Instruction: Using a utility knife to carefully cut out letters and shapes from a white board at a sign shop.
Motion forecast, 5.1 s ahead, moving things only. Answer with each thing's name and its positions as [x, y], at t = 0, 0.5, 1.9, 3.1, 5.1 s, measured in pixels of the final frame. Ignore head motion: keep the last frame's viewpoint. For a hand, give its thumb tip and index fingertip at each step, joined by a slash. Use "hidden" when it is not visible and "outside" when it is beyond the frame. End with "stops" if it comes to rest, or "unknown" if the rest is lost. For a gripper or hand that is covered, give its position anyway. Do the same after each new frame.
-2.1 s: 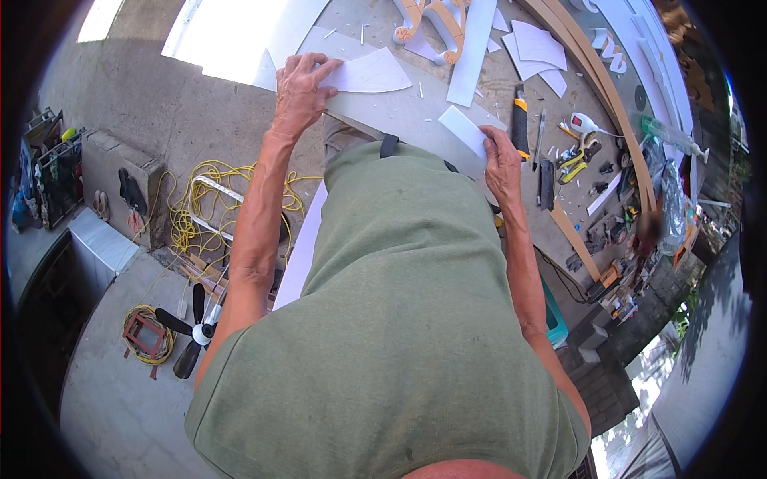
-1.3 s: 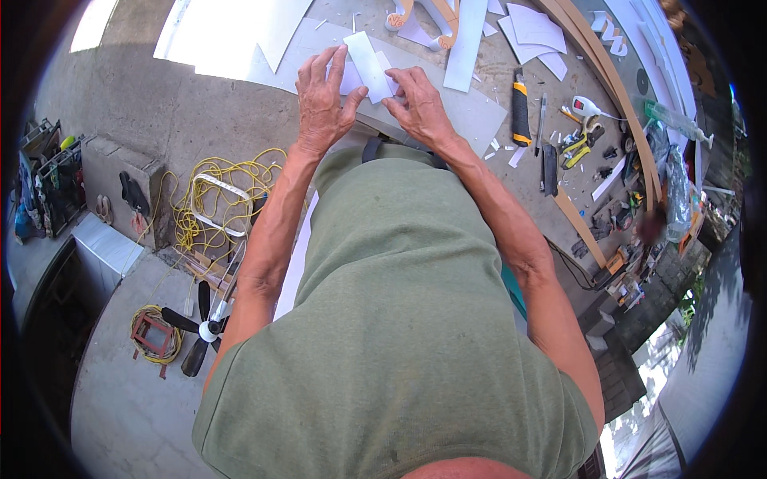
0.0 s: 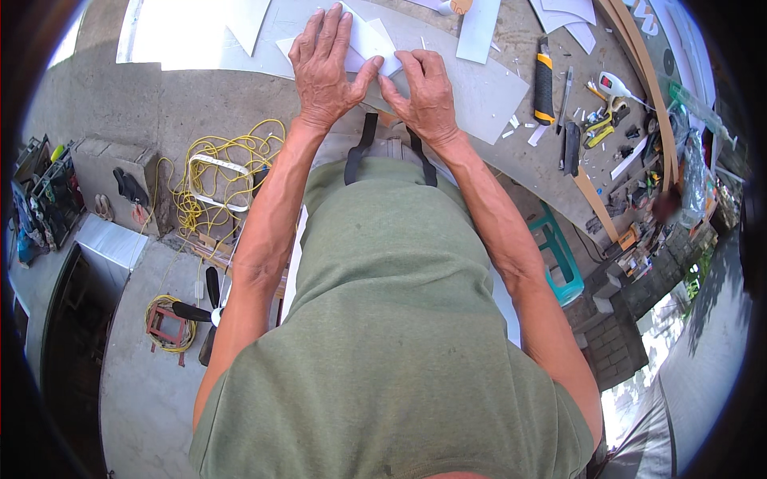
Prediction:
right hand: [385, 81]/[398, 54] [383, 83]/[398, 57] [418, 70]/[420, 61] [523, 83]/[532, 77] [388, 88]/[402, 63]

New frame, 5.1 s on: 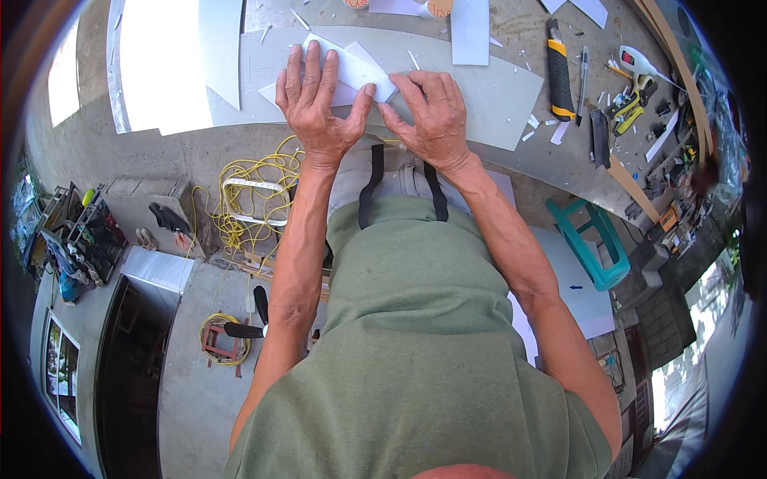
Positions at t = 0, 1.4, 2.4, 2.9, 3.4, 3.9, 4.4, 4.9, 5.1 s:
curved white board piece: [342, 95] [348, 91] [296, 88] stops
small rectangular white strip: [354, 71] [356, 67] [346, 47] [357, 55] [367, 64] stops
yellow and black utility knife: [558, 73] [558, 73] [420, 73] [393, 67] [387, 70] [402, 80] [425, 95] [428, 87] [391, 70]
left hand: [370, 87]/[335, 52] [377, 83]/[336, 50] [387, 82]/[343, 46] unknown
right hand: [388, 107]/[396, 80] [395, 106]/[396, 81] [429, 87]/[430, 83] [406, 86]/[422, 74] [405, 92]/[421, 83] [434, 106]/[436, 95] [452, 118]/[455, 109] [449, 114]/[461, 109] [409, 91]/[430, 84]

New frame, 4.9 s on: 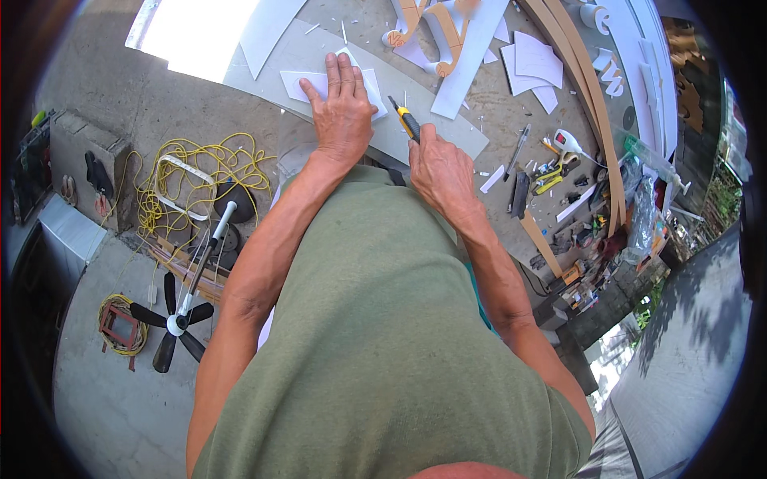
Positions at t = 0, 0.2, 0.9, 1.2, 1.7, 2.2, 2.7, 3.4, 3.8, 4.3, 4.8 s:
curved white board piece: [297, 85] [298, 85] [298, 89] [298, 89] [300, 85] [299, 83] [297, 85] [324, 98] [342, 96] [347, 88] [347, 81]
small rectangular white strip: [366, 86] [367, 86] [367, 89] [366, 89] [370, 86] [369, 84] [367, 86] [358, 97] [439, 113] stops
yellow and black utility knife: [410, 123] [390, 101] [385, 100] [394, 114] [406, 127] [396, 96] [399, 95] [386, 124] [453, 145] stops
left hand: [371, 110]/[355, 68] [373, 109]/[357, 69] [370, 110]/[357, 71] [371, 111]/[356, 72] [373, 110]/[357, 70] [373, 107]/[356, 66] [371, 107]/[354, 67] [302, 96]/[298, 77] [309, 122]/[310, 76] [312, 122]/[314, 84] [322, 124]/[316, 91]
right hand: [414, 149]/[424, 148] [392, 122]/[409, 122] [390, 121]/[402, 117] [407, 143]/[411, 133] [414, 150]/[420, 145] [397, 118]/[414, 118] [400, 117]/[416, 117] [381, 141]/[400, 118] [436, 153]/[457, 144] stops

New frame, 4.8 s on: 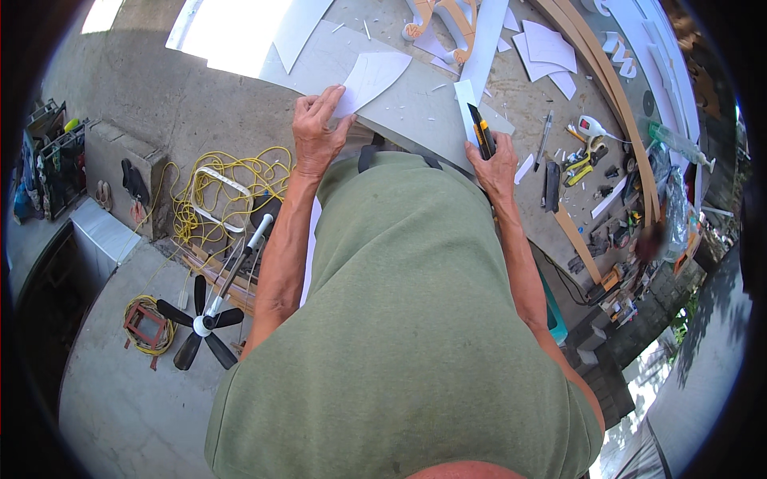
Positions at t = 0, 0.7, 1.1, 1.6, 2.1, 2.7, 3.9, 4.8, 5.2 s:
curved white board piece: [373, 77] [361, 67] [375, 62] [376, 62] [377, 63] [376, 64] [375, 85] [383, 87] [384, 85]
small rectangular white strip: [466, 110] [461, 108] [460, 108] [453, 104] [452, 104] [452, 106] [448, 106] [438, 100] [421, 88]
yellow and black utility knife: [483, 133] [480, 131] [479, 130] [474, 125] [475, 124] [474, 124] [471, 124] [464, 118] [451, 107]
left hand: [353, 119]/[345, 85] [372, 107]/[348, 84] [379, 111]/[365, 87] [376, 118]/[375, 95] [377, 117]/[374, 98] [364, 109]/[356, 87] [375, 96]/[346, 64] [363, 80]/[351, 79] [365, 79]/[353, 76]
right hand: [468, 145]/[488, 137] [465, 144]/[485, 136] [462, 143]/[484, 137] [457, 139]/[479, 131] [457, 138]/[479, 132] [456, 138]/[479, 132] [453, 138]/[476, 130] [448, 134]/[469, 125] [436, 125]/[458, 112]

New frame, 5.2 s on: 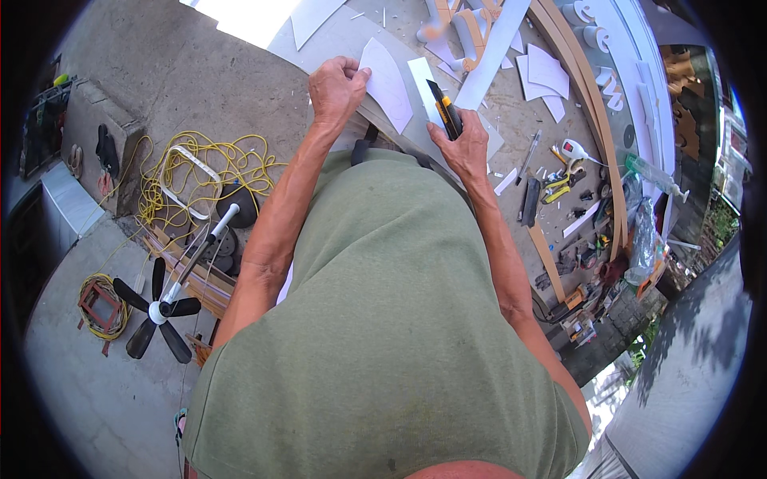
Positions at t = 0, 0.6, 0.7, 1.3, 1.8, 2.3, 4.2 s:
small rectangular white strip: [425, 87] [443, 99] [439, 101] [442, 72] stops
yellow and black utility knife: [447, 113] [460, 121] [460, 124] [434, 111] [455, 118] [458, 121] [414, 75]
left hand: [368, 72]/[356, 68] [359, 71]/[351, 68] [354, 70]/[348, 66] [355, 52]/[353, 47] [359, 67]/[353, 41] [371, 94]/[359, 59] [368, 99]/[371, 63]
right hand: [430, 127]/[452, 119] [445, 134]/[466, 127] [444, 136]/[466, 125] [430, 122]/[436, 121] [439, 130]/[460, 119] [440, 134]/[464, 124] [411, 85]/[424, 82]

